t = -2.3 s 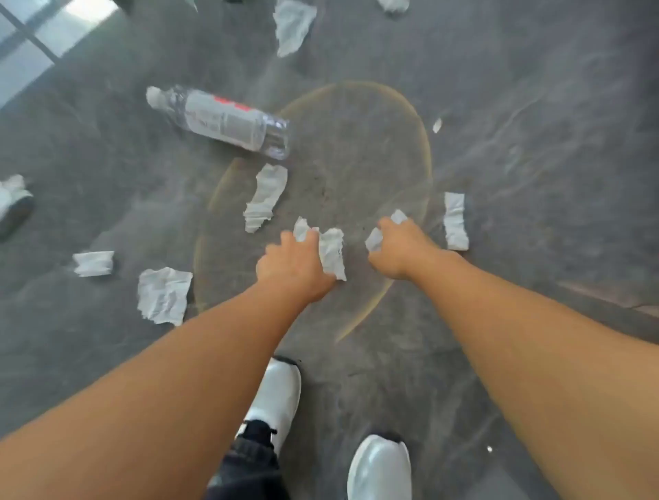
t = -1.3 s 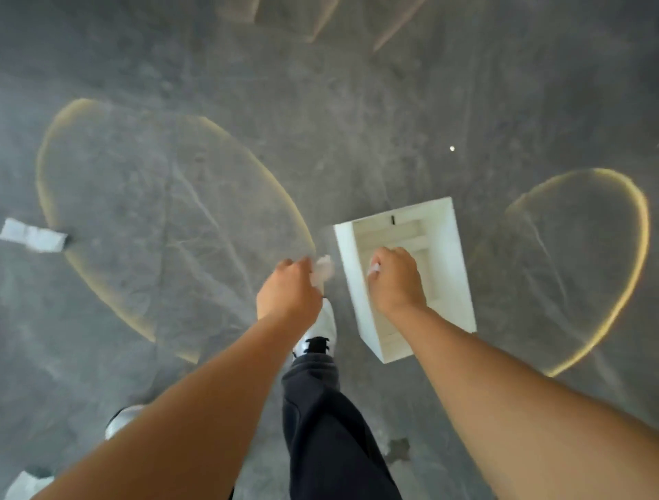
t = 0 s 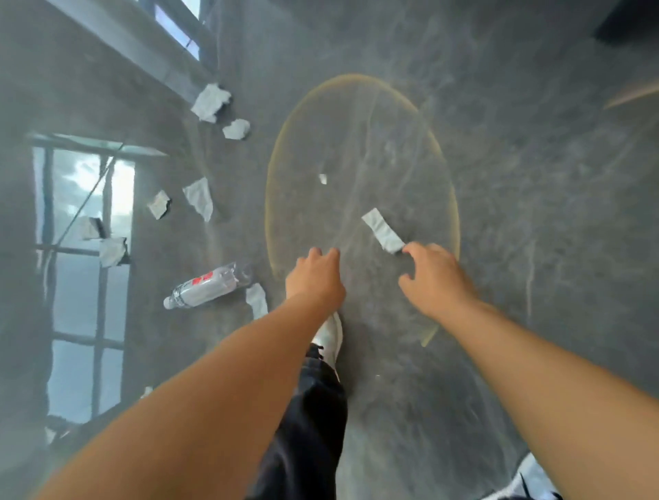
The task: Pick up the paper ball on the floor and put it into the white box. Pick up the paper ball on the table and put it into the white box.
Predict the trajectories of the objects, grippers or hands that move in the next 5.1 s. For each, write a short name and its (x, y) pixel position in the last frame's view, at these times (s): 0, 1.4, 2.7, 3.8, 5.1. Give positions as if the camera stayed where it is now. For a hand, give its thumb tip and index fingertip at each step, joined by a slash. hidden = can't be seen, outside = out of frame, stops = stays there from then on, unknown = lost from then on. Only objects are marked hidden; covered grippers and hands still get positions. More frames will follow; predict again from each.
folded white paper strip: (383, 230) (540, 326) hidden hidden hidden
left hand: (331, 282)/(334, 262) (503, 304)/(501, 300) outside outside outside
right hand: (405, 272)/(405, 253) (567, 338)/(560, 330) outside outside outside

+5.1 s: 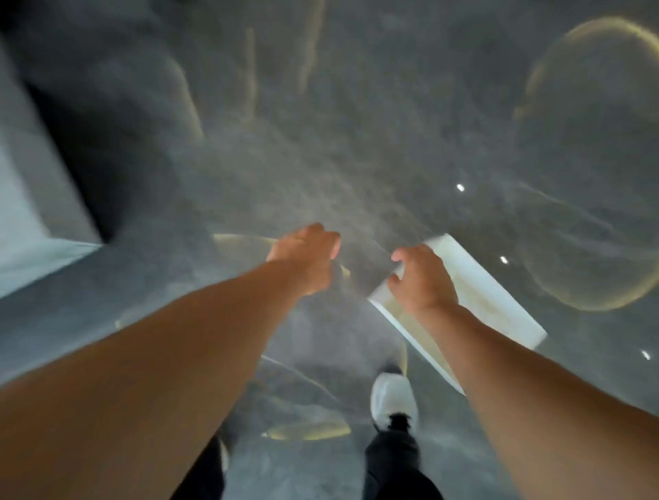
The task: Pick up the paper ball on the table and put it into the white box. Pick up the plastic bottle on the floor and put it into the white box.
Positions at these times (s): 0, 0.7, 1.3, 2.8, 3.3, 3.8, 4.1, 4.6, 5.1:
left hand: (328, 264)/(334, 250) outside outside (364, 310)/(364, 280) outside outside outside outside outside
right hand: (393, 273)/(393, 255) outside outside (437, 303)/(435, 294) (125, 465)/(120, 457) outside outside outside outside

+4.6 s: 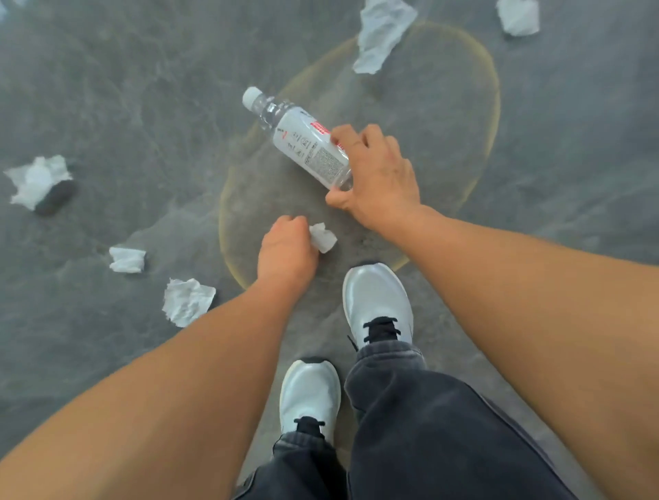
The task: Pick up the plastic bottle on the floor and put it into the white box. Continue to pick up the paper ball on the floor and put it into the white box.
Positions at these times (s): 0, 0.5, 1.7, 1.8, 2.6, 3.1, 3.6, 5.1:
clear plastic bottle: (306, 142) (554, 299) outside stops
long crumpled white paper: (322, 238) (452, 337) hidden hidden hidden hidden hidden hidden
wrinkled square white paper: (188, 301) (188, 301) (188, 301) (188, 301) (188, 301) (188, 301) (217, 371) hidden
left hand: (306, 242)/(301, 240) (494, 393)/(490, 380) outside outside outside (111, 287)/(133, 264) (158, 352)/(169, 348) outside
right hand: (338, 192)/(339, 144) (617, 478)/outside outside outside outside/(125, 495) (156, 331)/(161, 300) (210, 387)/(205, 384) outside

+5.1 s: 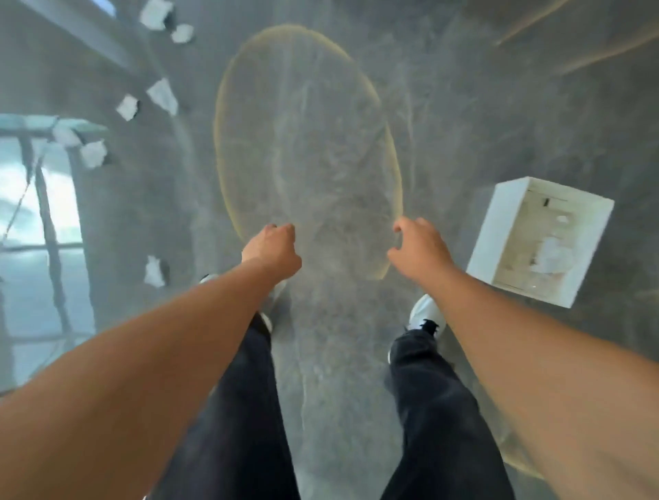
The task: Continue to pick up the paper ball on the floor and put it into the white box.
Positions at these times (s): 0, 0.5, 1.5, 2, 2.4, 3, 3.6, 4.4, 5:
pointed crumpled white paper: (154, 271) (154, 271) (152, 270) (33, 216) (139, 181) (501, 232) hidden hidden hidden
crumpled white paper piece: (94, 154) (94, 154) (102, 181) (55, 147) (207, 161) (537, 250) hidden hidden hidden
left hand: (293, 257)/(292, 241) (34, 284)/(45, 273) (138, 273)/(138, 272) (15, 219)/(12, 217) (120, 181)/(122, 176) (497, 223)/(507, 223) (494, 200)/(500, 193) (96, 47)/(100, 43) (110, 93)/(95, 96)
right hand: (395, 249)/(396, 230) (96, 202)/(103, 183) (92, 179)/(90, 177) (41, 149)/(39, 141) (198, 160)/(199, 152) (539, 254)/(536, 247) (539, 245)/(542, 240) (172, 28)/(177, 23) (159, 42)/(153, 37)

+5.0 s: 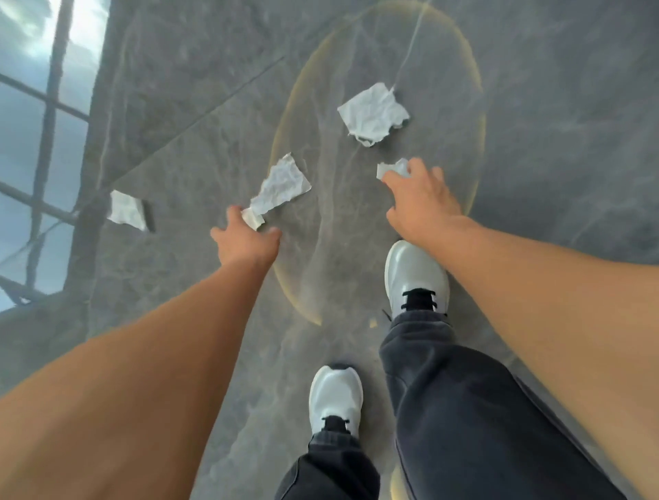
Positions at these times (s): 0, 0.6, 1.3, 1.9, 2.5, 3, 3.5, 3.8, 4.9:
folded white paper piece: (128, 209) (128, 209) (128, 209) (128, 209) (128, 209) (128, 209) (128, 209) (128, 209) (204, 214)
small square off-white paper: (252, 219) (294, 242) (495, 472) outside hidden hidden hidden hidden hidden
triangular white tissue: (281, 185) (281, 185) (281, 185) (281, 185) (281, 185) (281, 185) (281, 185) (281, 185) (315, 155)
large crumpled white tissue: (373, 113) (373, 113) (373, 113) (373, 113) (373, 113) (373, 113) (373, 113) (373, 113) (357, 129)
small white paper scrap: (392, 169) (471, 285) outside outside hidden hidden hidden hidden hidden
left hand: (272, 228)/(244, 209) (297, 249)/(294, 245) (545, 498)/(540, 464) outside outside outside (79, 377)/(86, 356) (135, 290)/(127, 268) (200, 213)/(194, 211)
right hand: (397, 207)/(390, 184) (425, 195)/(419, 193) outside outside outside outside (277, 365)/(279, 327) (274, 251)/(277, 224) (323, 163)/(328, 136)

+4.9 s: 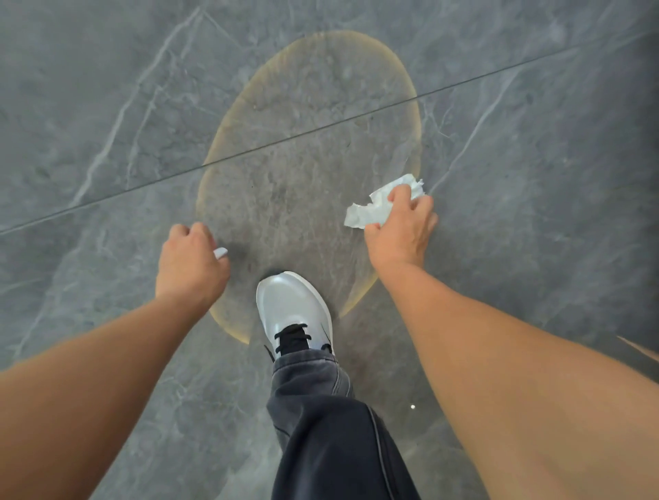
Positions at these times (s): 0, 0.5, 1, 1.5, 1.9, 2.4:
folded white paper piece: (220, 253) (253, 235) (343, 355) outside outside hidden
triangular white tissue: (366, 213) (362, 233) (442, 401) outside outside outside
large crumpled white tissue: (399, 192) (392, 215) (478, 373) outside outside hidden
left hand: (218, 252)/(209, 248) (256, 235)/(248, 232) (355, 389)/(353, 372) outside outside outside
right hand: (379, 227)/(388, 201) (382, 234)/(383, 240) (489, 440)/(484, 420) outside outside outside

